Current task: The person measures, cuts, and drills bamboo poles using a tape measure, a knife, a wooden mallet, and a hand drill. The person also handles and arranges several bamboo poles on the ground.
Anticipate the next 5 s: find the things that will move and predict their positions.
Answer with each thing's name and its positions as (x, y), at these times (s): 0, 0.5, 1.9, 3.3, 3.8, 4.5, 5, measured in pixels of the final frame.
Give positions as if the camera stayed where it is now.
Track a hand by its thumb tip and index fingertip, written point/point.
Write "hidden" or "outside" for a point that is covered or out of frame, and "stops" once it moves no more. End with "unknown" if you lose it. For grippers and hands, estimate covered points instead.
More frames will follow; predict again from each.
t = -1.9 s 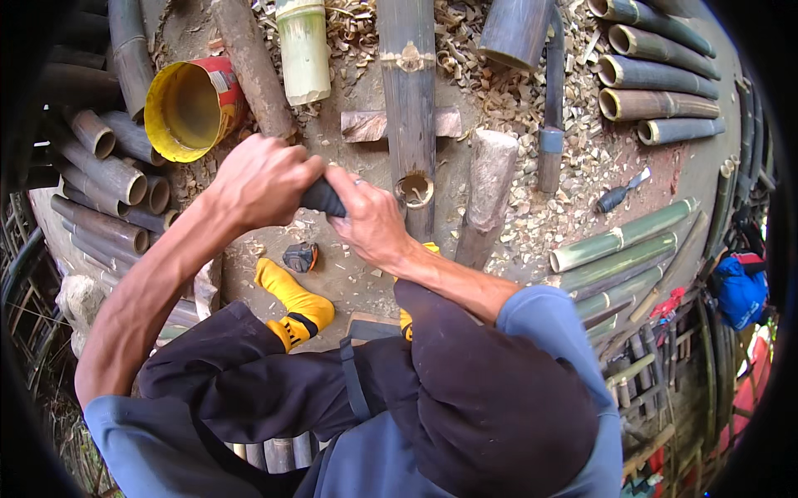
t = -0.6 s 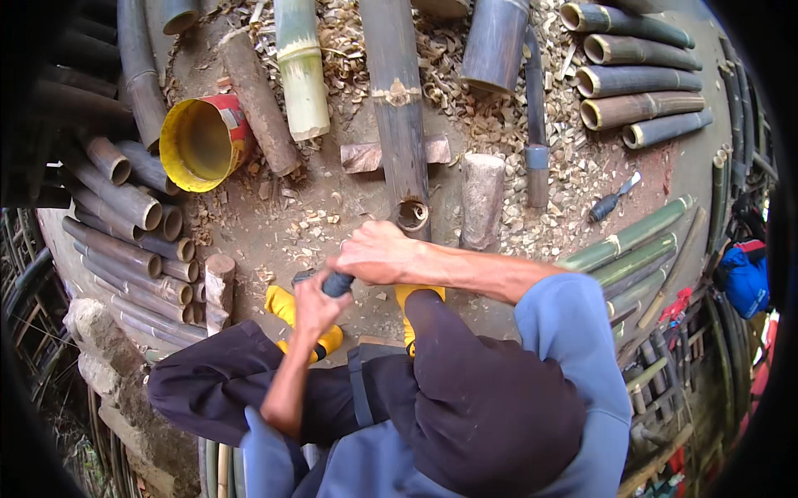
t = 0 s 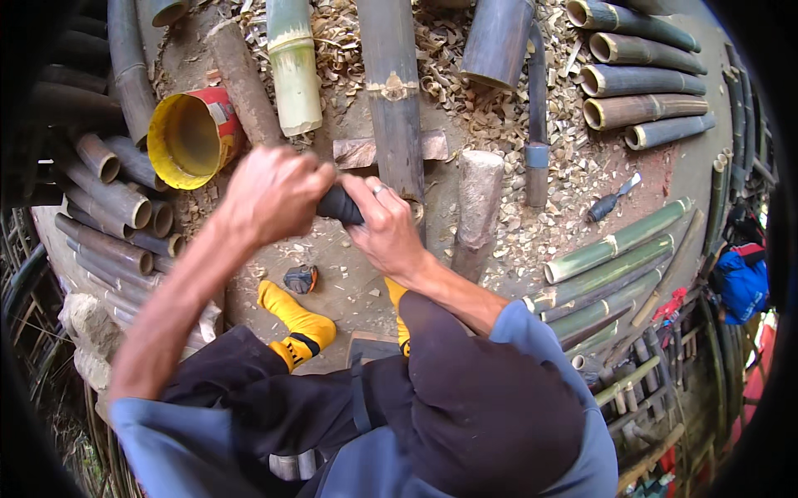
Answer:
carving knife with ribbed dark handle: (339, 203) (382, 304) (477, 245) (512, 132) (439, 202) (320, 254) (349, 281)
left hand: (293, 204)/(301, 190) (389, 309)/(377, 286) (444, 308)/(451, 255) (407, 189)/(425, 178) (447, 279)/(434, 246) (321, 276)/(319, 256) (361, 288)/(353, 275)
right hand: (348, 219)/(341, 191) (394, 282)/(384, 280) (471, 266)/(463, 221) (446, 192)/(440, 177) (444, 249)/(458, 195) (348, 255)/(333, 241) (372, 275)/(367, 271)

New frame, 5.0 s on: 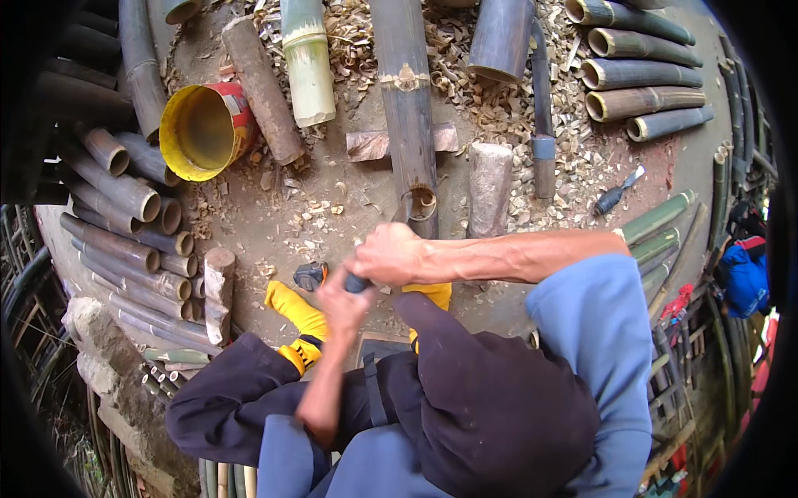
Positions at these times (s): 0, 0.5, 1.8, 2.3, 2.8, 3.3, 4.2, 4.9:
carving knife with ribbed dark handle: (357, 281) (376, 170) (587, 203) stops
short brown bamboo piece: (264, 93) (264, 93) (234, 167) (329, 273) (414, 246) (465, 280) (479, 249) (472, 229)
wooden club mallet: (489, 197) (489, 197) (489, 197) (489, 197) (489, 197) (489, 197) (490, 260) (570, 280)
left hand: (369, 287)/(360, 274) (334, 155)/(339, 146) (261, 207)/(223, 201) (264, 269)/(267, 187) (355, 207)/(350, 167) (464, 270)/(472, 237) (523, 263)/(528, 232) (519, 246)/(524, 219)
right hand: (380, 273)/(374, 270) (371, 181)/(375, 162) (501, 190)/(515, 158) (406, 291)/(406, 241) (453, 297)/(470, 254) (485, 306)/(487, 280) (507, 226)/(536, 198) (521, 307)/(583, 260)

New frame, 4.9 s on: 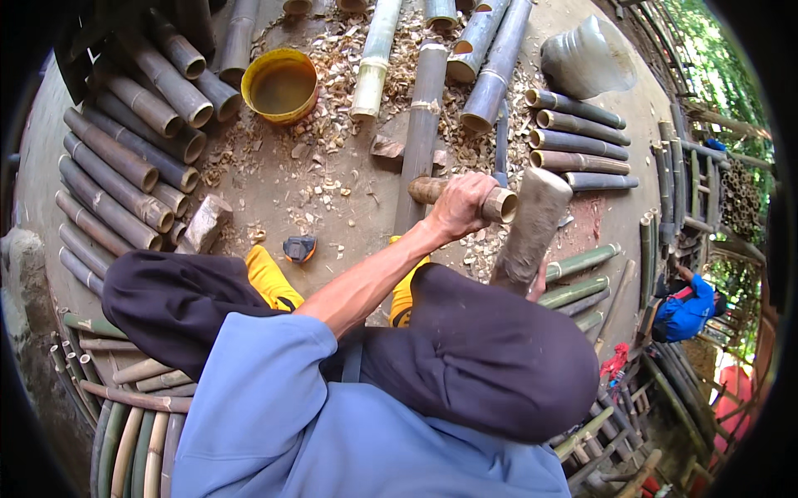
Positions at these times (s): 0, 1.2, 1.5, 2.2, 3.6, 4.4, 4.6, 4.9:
dark bamboo pole with a round hole: (419, 152) (419, 152) (419, 152) (419, 152) (419, 152) (422, 161) (425, 154) (481, 119)
short brown bamboo piece: (464, 197) (443, 208) (440, 211) (549, 249) (575, 206) stops
pale green bamboo pole: (377, 44) (377, 44) (377, 44) (380, 30) (306, 171) (322, 148) (317, 157) (321, 139)
wooden club mallet: (530, 230) (447, 265) stops
black and orange tape measure: (299, 249) (299, 249) (299, 249) (299, 249) (302, 242) (232, 139) stops
left hand: (492, 217)/(499, 187) (460, 216)/(457, 190) (458, 218)/(453, 194) (372, 109)/(350, 88) (303, 270)/(301, 240) (312, 185)/(295, 165) (310, 199)/(289, 174) (317, 178)/(304, 144)
right hand: (497, 259)/(536, 224) (482, 177)/(474, 190) (474, 191)/(465, 202) (551, 221)/(558, 220) (517, 262)/(515, 247) (418, 169)/(432, 159) (415, 166)/(426, 154) (489, 98)/(495, 90)

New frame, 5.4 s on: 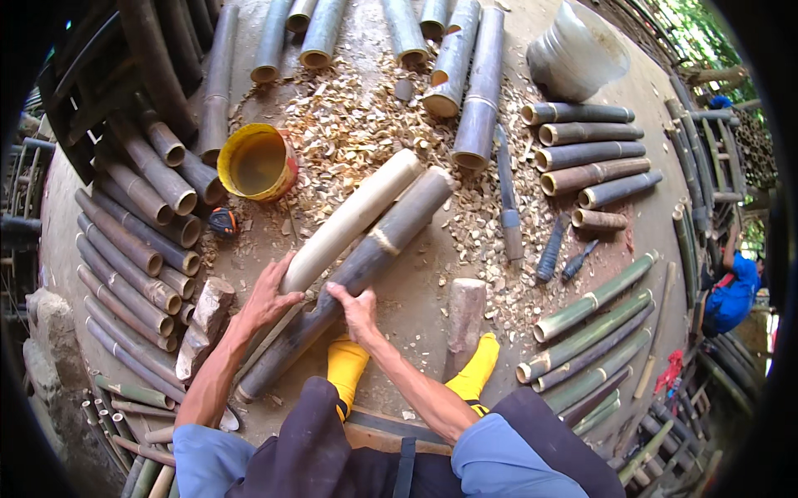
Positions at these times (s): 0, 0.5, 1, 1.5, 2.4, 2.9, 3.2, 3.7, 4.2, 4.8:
carving knife with ribbed dark handle: (550, 250) (550, 250) (550, 250) (550, 250) (505, 224) (476, 208) (467, 168) (449, 208) (324, 326) (323, 325)
dark bamboo pole with a round hole: (349, 276) (347, 283) (339, 284) (341, 290) (329, 304) (333, 299) (333, 301) (336, 298) (324, 309) (323, 308)
pale green bamboo pole: (319, 251) (320, 260) (313, 261) (314, 269) (295, 289) (296, 290) (295, 290) (302, 285) (299, 290) (297, 292)
left hand: (300, 299)/(291, 252) (303, 303)/(295, 261) (300, 311)/(284, 262) (325, 334)/(289, 272) (342, 313)/(295, 267) (345, 312)/(294, 267) (345, 312)/(291, 269) (347, 312)/(294, 265) (334, 332)/(277, 290) (334, 333)/(277, 293)
right hand: (333, 283)/(345, 276) (324, 297)/(344, 284) (316, 294)/(339, 281) (484, 249)/(479, 251) (568, 220)/(580, 218) (477, 169)/(475, 177) (463, 137)/(456, 145) (461, 166)/(460, 169) (349, 336)/(329, 311) (345, 335)/(331, 310)

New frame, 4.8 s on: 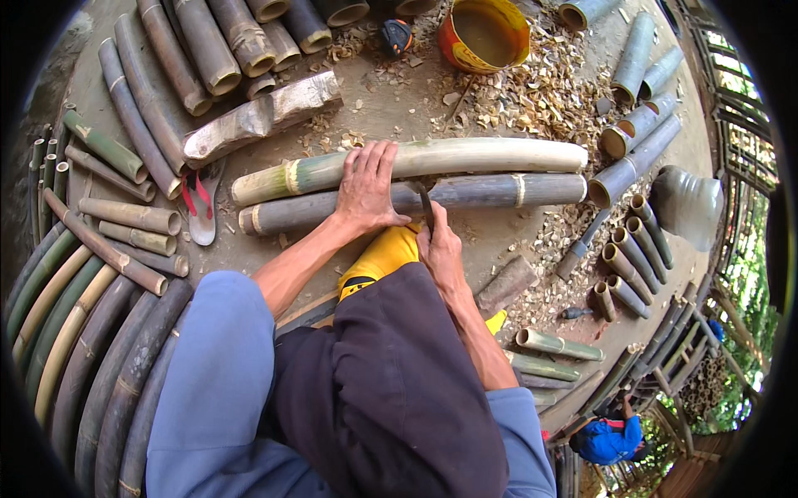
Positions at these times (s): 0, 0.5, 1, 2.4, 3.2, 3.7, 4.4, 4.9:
carving knife with ribbed dark handle: (428, 212) (450, 202) (447, 201) (573, 288) (561, 301) stops
dark bamboo pole with a round hole: (430, 194) (438, 194) (436, 195) (431, 180) (479, 186) (609, 234) (639, 191) (639, 191)
pale green bamboo pole: (411, 158) (417, 159) (418, 159) (436, 144) (441, 158) (443, 150) (526, 137) (542, 165)
left hand: (407, 219)/(396, 144) (402, 221)/(393, 145) (400, 222)/(392, 145) (378, 201)/(377, 135) (406, 229)/(421, 178) (413, 171)/(421, 118) (521, 162)/(515, 143) (552, 178)/(542, 163)
right hand: (422, 230)/(431, 200) (450, 229)/(454, 197) (450, 225)/(452, 197) (558, 284)/(573, 290) (470, 256)/(488, 234) (597, 234)/(595, 227) (545, 210)/(559, 198) (463, 237)/(493, 224)

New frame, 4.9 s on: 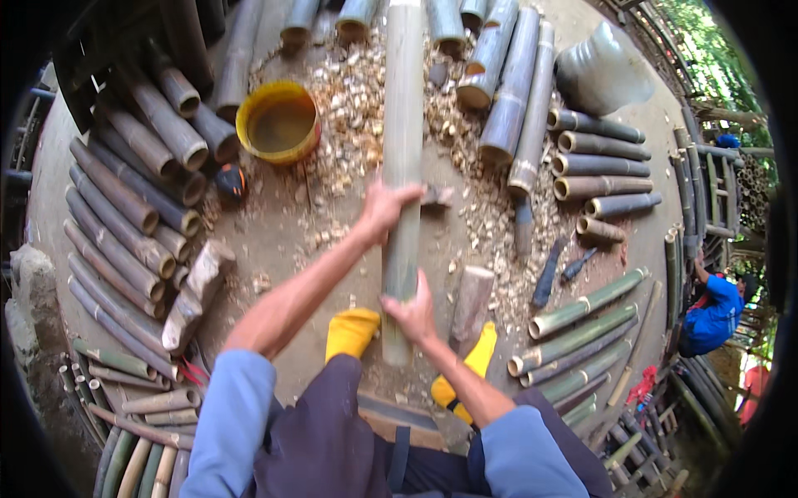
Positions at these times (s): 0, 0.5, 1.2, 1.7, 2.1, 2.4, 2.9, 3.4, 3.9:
short brown bamboo piece: (601, 230) (601, 230) (603, 226) (600, 219) (505, 260) (524, 280) (481, 297) (435, 258) (449, 242)
pale green bamboo pole: (401, 187) (420, 242) (411, 244) stops
left hand: (421, 188)/(410, 180) (394, 209)/(384, 172) (311, 220)/(315, 201) (345, 218)/(352, 206) (495, 280)/(533, 230) (576, 216)/(557, 198) (520, 147)/(505, 158) (420, 175)/(418, 177) (424, 240)/(424, 194)
right hand: (381, 299)/(411, 264) (389, 346)/(419, 332) (581, 214)/(591, 218) (593, 227)/(596, 224) (603, 305)/(578, 263) (591, 403)/(597, 357) (456, 360)/(427, 335) (474, 306)/(446, 298) (497, 275)/(476, 276)

